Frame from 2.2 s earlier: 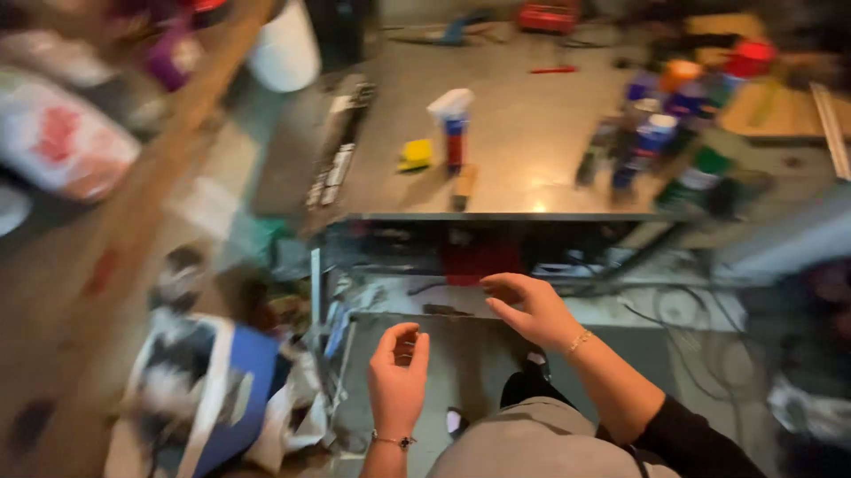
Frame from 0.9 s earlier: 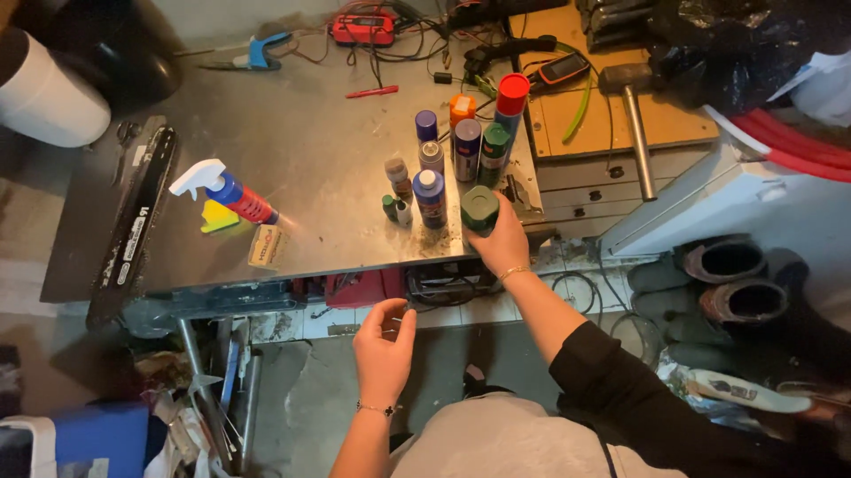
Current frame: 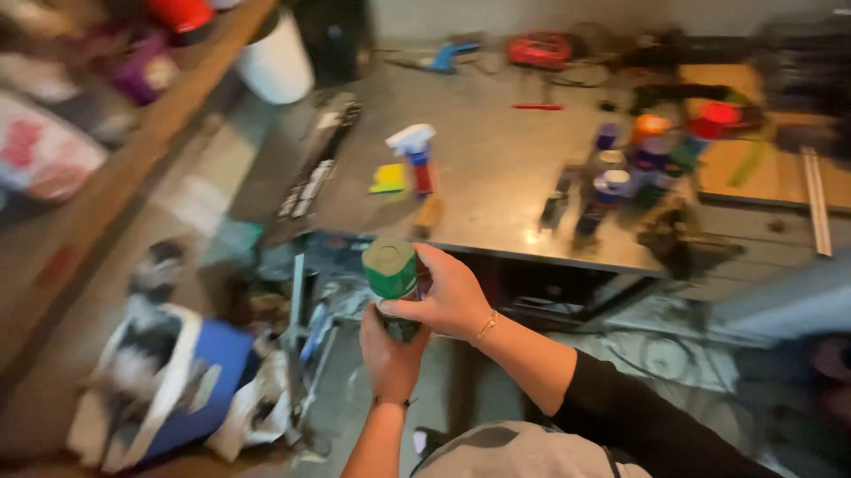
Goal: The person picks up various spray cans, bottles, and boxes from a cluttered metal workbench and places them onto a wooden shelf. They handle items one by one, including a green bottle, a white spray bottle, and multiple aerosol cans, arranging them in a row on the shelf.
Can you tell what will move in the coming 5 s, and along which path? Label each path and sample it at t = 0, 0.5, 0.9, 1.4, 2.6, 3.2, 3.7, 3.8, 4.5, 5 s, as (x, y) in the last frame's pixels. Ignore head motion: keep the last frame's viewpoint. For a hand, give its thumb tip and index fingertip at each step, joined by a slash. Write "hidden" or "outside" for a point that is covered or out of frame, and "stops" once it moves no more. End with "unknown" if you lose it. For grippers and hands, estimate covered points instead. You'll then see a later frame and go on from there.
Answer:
large green Soma Fix spray can: (395, 288) (93, 366) outside outside outside outside stops
left hand: (428, 318)/(397, 300) (192, 374)/(143, 363) (37, 374)/outside outside outside outside (122, 351)/(110, 341) (177, 356)/(169, 343) (441, 318)/(439, 302) (597, 260)/(592, 248)
right hand: (384, 307)/(392, 262) (134, 405)/(132, 344) outside outside outside outside (154, 320)/(144, 303) (218, 331)/(212, 315) (495, 307)/(493, 288) (686, 246)/(679, 233)

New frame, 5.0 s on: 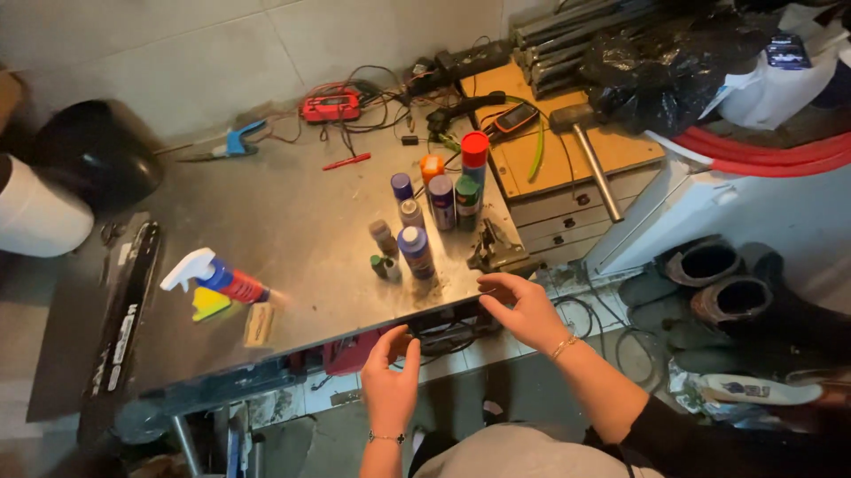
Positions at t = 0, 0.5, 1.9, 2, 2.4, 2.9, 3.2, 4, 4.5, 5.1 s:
blue bottle with red label and white cap: (416, 254) (416, 254) (389, 288) (375, 304) (284, 426) outside outside outside outside outside
small green spray can with orange price sticker: (467, 202) (467, 202) (473, 206) (460, 212) (340, 312) outside outside outside outside outside
left hand: (412, 344)/(407, 330) (426, 261)/(388, 242) (373, 272)/(349, 291) (350, 290)/(335, 307) (236, 434)/(236, 451) outside outside outside unknown
right hand: (482, 299)/(476, 283) (481, 246)/(478, 229) (460, 216)/(482, 199) (453, 223)/(470, 200) (337, 324)/(332, 298) outside outside outside outside outside

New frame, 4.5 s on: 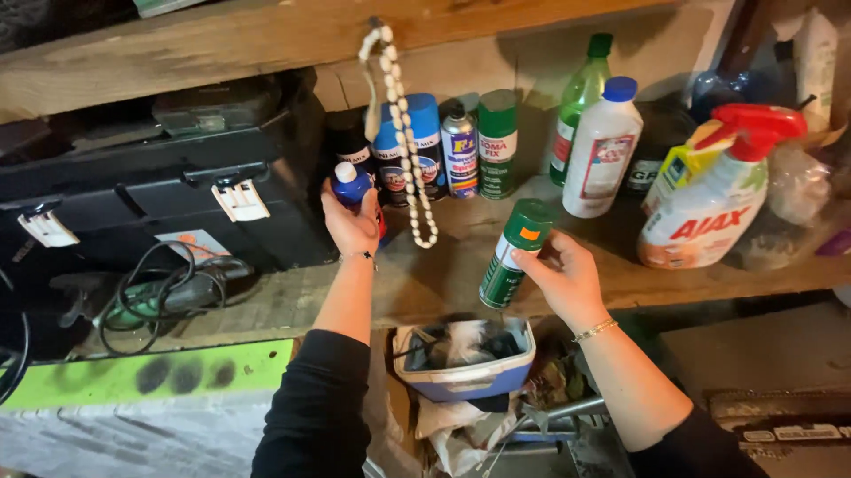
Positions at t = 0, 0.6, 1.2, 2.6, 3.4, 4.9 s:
small green spray can with orange price sticker: (515, 254) (426, 219) (389, 193) hidden hidden hidden
left hand: (356, 182)/(329, 178) (380, 223)/(345, 209) (371, 238)/(338, 219) (538, 395)/(544, 382) outside unknown
right hand: (510, 253)/(524, 239) (417, 223)/(437, 211) (375, 196)/(395, 187) (621, 418)/(626, 400) outside unknown

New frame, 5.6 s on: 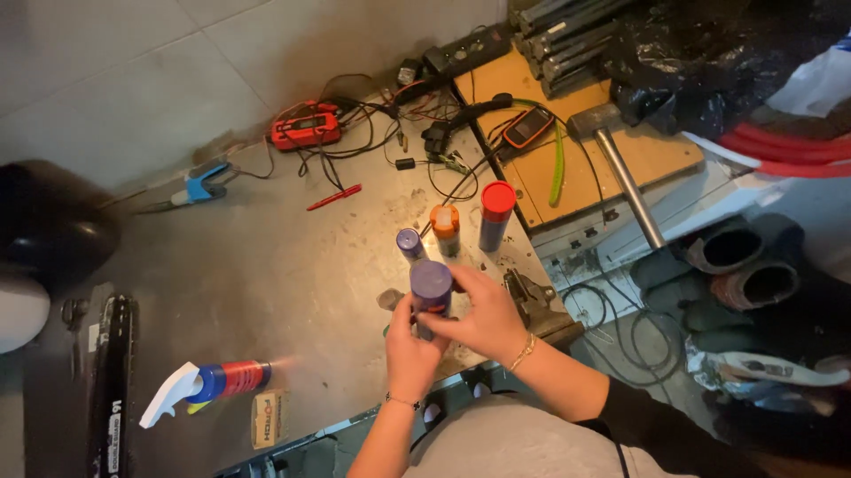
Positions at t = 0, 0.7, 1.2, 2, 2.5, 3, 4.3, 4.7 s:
purple-capped spray can with white label: (431, 292) (333, 348) (259, 443) outside outside outside outside outside
green spray can with orange cap: (445, 228) (444, 227) (430, 241) outside outside outside outside outside
left hand: (447, 327)/(428, 291) (380, 351)/(353, 343) (323, 422)/(297, 419) outside outside outside outside outside
right hand: (422, 315)/(430, 270) (430, 240)/(456, 209) (420, 245)/(436, 213) outside outside outside outside outside

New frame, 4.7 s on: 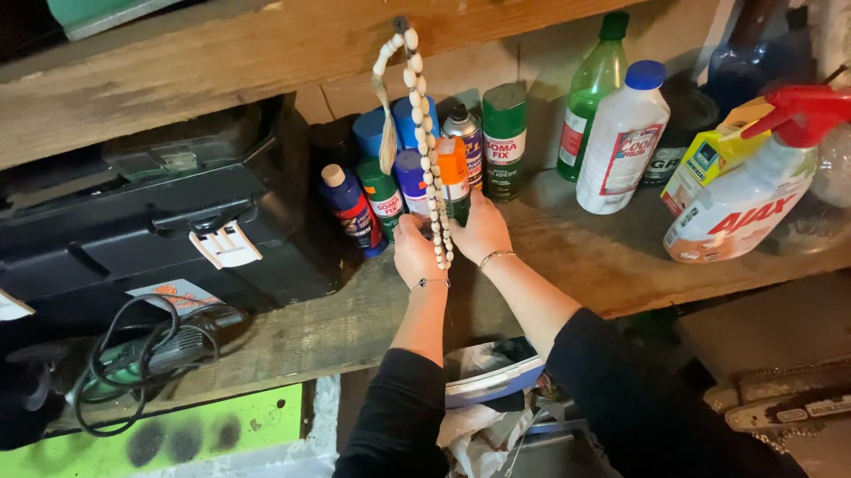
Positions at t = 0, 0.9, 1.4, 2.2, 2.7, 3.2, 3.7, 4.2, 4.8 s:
left hand: (433, 227)/(422, 229) (438, 224)/(432, 230) (666, 418)/(652, 406) outside outside unknown
right hand: (448, 221)/(467, 196) (510, 258)/(523, 240) outside unknown

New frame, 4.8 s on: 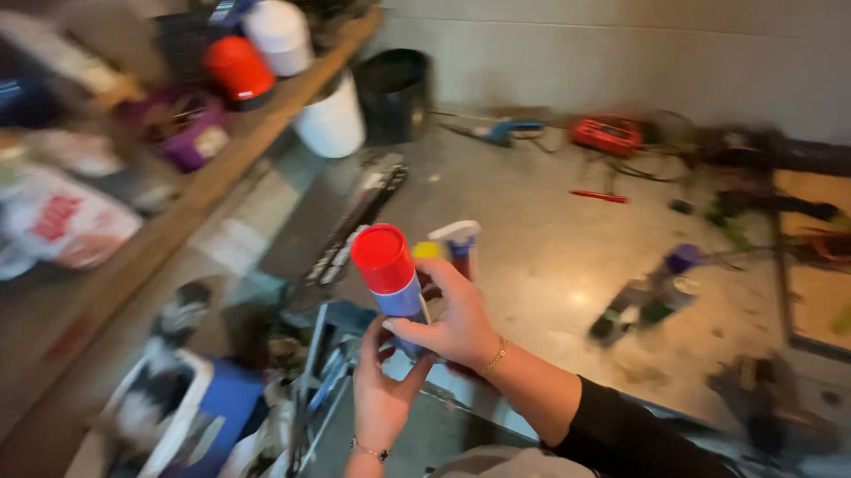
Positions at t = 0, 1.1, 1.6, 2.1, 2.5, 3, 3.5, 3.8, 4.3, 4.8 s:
tall blue spray can with red cap: (396, 289) outside outside outside outside outside outside outside outside hidden
left hand: (430, 358)/(390, 316) outside outside outside outside outside outside outside outside (128, 336)/(126, 321)
right hand: (392, 322)/(399, 271) (44, 319)/(26, 298) (70, 289)/(67, 276) (49, 302)/(49, 289) (60, 313)/(63, 299) (106, 332)/(108, 315) (131, 332)/(133, 323) (124, 330)/(128, 321) (167, 323)/(175, 305) (335, 336)/(343, 322)

